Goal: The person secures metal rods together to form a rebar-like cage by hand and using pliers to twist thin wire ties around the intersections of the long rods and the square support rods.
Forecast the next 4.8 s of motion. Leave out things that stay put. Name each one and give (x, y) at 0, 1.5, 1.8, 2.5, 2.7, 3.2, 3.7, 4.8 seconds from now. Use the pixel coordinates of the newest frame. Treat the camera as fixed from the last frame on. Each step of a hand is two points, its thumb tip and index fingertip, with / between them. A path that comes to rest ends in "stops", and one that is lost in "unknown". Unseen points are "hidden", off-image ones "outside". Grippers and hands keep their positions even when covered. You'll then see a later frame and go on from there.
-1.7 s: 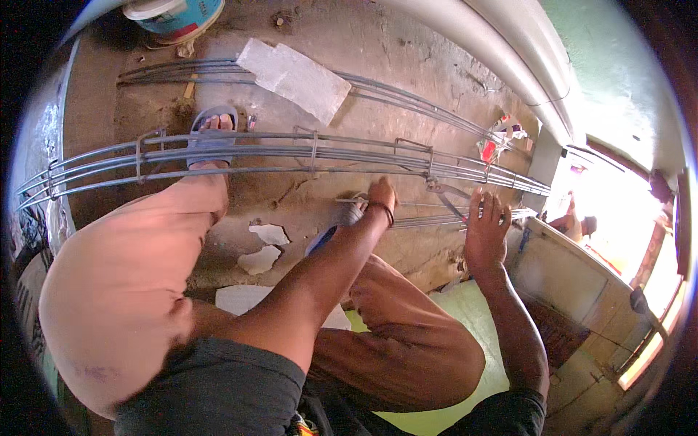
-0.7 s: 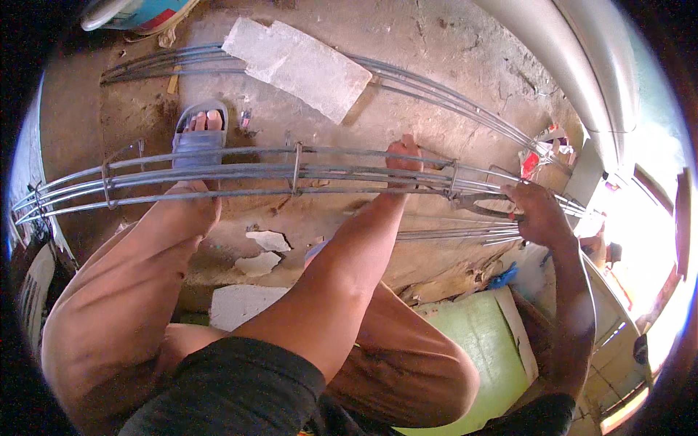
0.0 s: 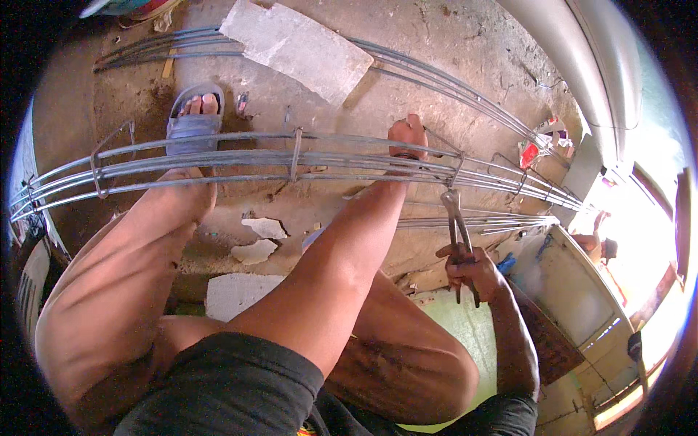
long-handled metal pliers: (457, 231) (471, 210) (469, 205) (445, 230) (445, 230) (452, 226) stops
rebar cage with square stirrups: (297, 157) (286, 148) (284, 145) (288, 149) (288, 148) (296, 140) stops
left hand: (412, 111)/(412, 133) (419, 118)/(419, 137) (420, 119)/(417, 133) (420, 114)/(416, 134) (425, 126)/(418, 132) (468, 225)/(462, 221) (476, 215)/(464, 214) (433, 207)/(438, 210)
right hand: (452, 270)/(444, 256) (489, 234)/(491, 222) (488, 223)/(489, 213) (430, 256)/(431, 259) (432, 251)/(428, 250) (444, 250)/(436, 244) (451, 266)/(481, 250) (455, 261)/(485, 245)

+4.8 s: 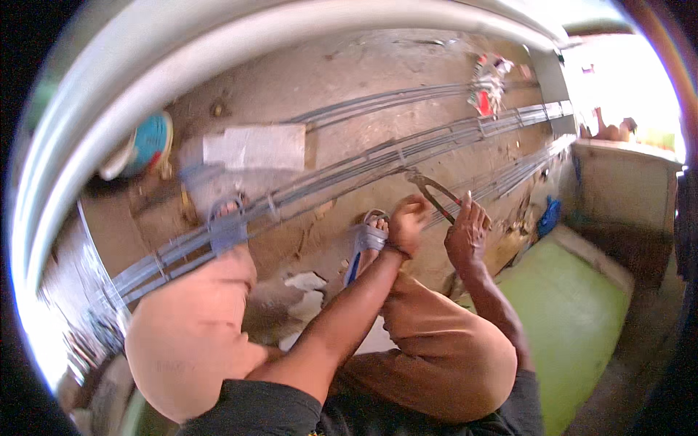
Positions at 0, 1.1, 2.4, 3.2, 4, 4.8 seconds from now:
long-handled metal pliers: (436, 194) (418, 213) (418, 216) (426, 205) (422, 205) (428, 204)
rebar cage with square stirrups: (327, 181) (320, 186) (318, 192) (321, 186) stops
left hand: (411, 194)/(419, 195) (367, 141)/(373, 150) (377, 138)/(377, 151) (429, 189)/(441, 201) (429, 179)/(433, 201) (357, 152)/(364, 150)
right hand: (459, 224)/(471, 193) (425, 243)/(413, 238) (418, 240)/(414, 248) (439, 243)/(451, 214) (432, 235)/(439, 223) (441, 222)/(449, 212)

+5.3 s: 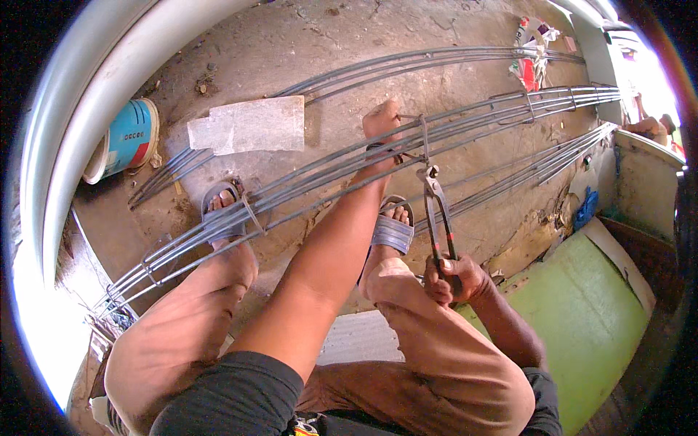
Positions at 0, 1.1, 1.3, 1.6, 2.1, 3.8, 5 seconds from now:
long-handled metal pliers: (440, 221) (450, 205) (449, 203) (448, 220) (446, 214) (443, 228) (440, 216)
left hand: (387, 103)/(393, 118) (459, 181)/(464, 204) (455, 176)/(460, 200) (450, 183)/(456, 208) (453, 186)/(450, 204) (387, 113)/(393, 130) (381, 113)/(391, 128)
right hand: (449, 257)/(437, 274) (456, 258)/(463, 234) (454, 247)/(459, 233) (456, 261)/(435, 269) (446, 256)/(442, 246) (430, 239)/(438, 219) (423, 235)/(427, 223)

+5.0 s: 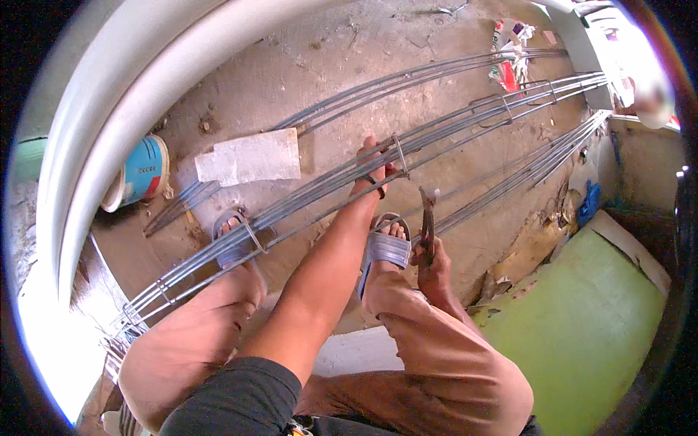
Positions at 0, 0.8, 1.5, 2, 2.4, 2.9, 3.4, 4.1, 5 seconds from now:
long-handled metal pliers: (428, 226) (355, 210) stops
rebar cage with square stirrups: (314, 195) (339, 191) (333, 178) (339, 188) stops
left hand: (370, 136)/(380, 150) (396, 164)/(379, 111) (407, 176)/(387, 120) (322, 146)/(305, 87) (196, 409)/(132, 322) (181, 380)/(141, 315) (177, 361)/(145, 291) outside outside/(558, 406)
right hand: (417, 247)/(420, 235) (363, 174)/(384, 154) (366, 168)/(367, 149) (408, 195)/(412, 181) (408, 292)/(412, 283) (437, 246)/(444, 241) (478, 219)/(484, 210) (554, 329)/(558, 309) unknown

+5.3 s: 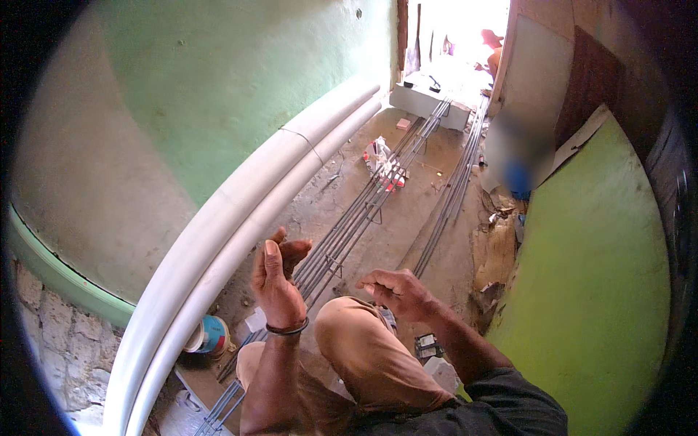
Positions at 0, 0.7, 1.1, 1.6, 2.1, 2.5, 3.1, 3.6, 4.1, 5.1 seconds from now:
thin tie wire strands: (272, 240) (208, 254) (214, 266) (208, 276) (233, 254) (224, 263) (187, 272) (255, 249) (245, 253) (204, 273)
left hand: (270, 246)/(281, 231) (206, 260)/(215, 248) (210, 275)/(217, 263) (208, 285)/(213, 275) (226, 259)/(241, 251) (227, 261)/(241, 253) (187, 273)/(200, 264) (271, 267)/(293, 265) (260, 267)/(281, 264) (203, 281)/(211, 275)
right hand: (369, 291)/(363, 287) (452, 298)/(445, 301) (452, 272)/(453, 272) (451, 244)/(451, 241) (488, 147)/(481, 141) (326, 277)/(314, 269) (351, 274)/(344, 270) (245, 237)/(242, 230) (244, 257)/(245, 256) (437, 245)/(442, 244)

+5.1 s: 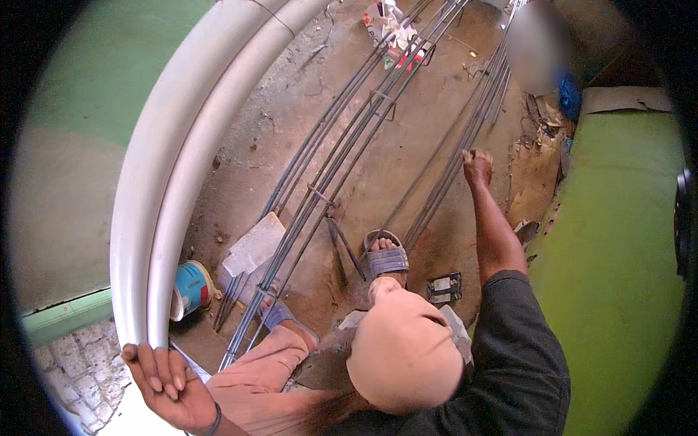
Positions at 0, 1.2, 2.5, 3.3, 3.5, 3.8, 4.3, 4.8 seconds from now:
thin tie wire strands: (124, 353) (130, 358) (106, 355) (90, 366) (103, 359) (118, 374) (129, 388) (124, 384)
left hand: (131, 363)/(133, 354) (135, 363)/(149, 351) (108, 359)/(107, 350) (153, 383)/(171, 380) (164, 381)/(172, 358) (120, 382)/(121, 356) (116, 385)/(117, 363) (113, 386)/(110, 359)
right hand: (467, 153)/(473, 152) (599, 85)/(600, 82) (313, 370)/(289, 368) (98, 404)/(89, 365) (107, 390)/(107, 366) (124, 392)/(133, 380) (141, 408)/(153, 398) (132, 394)/(128, 388)

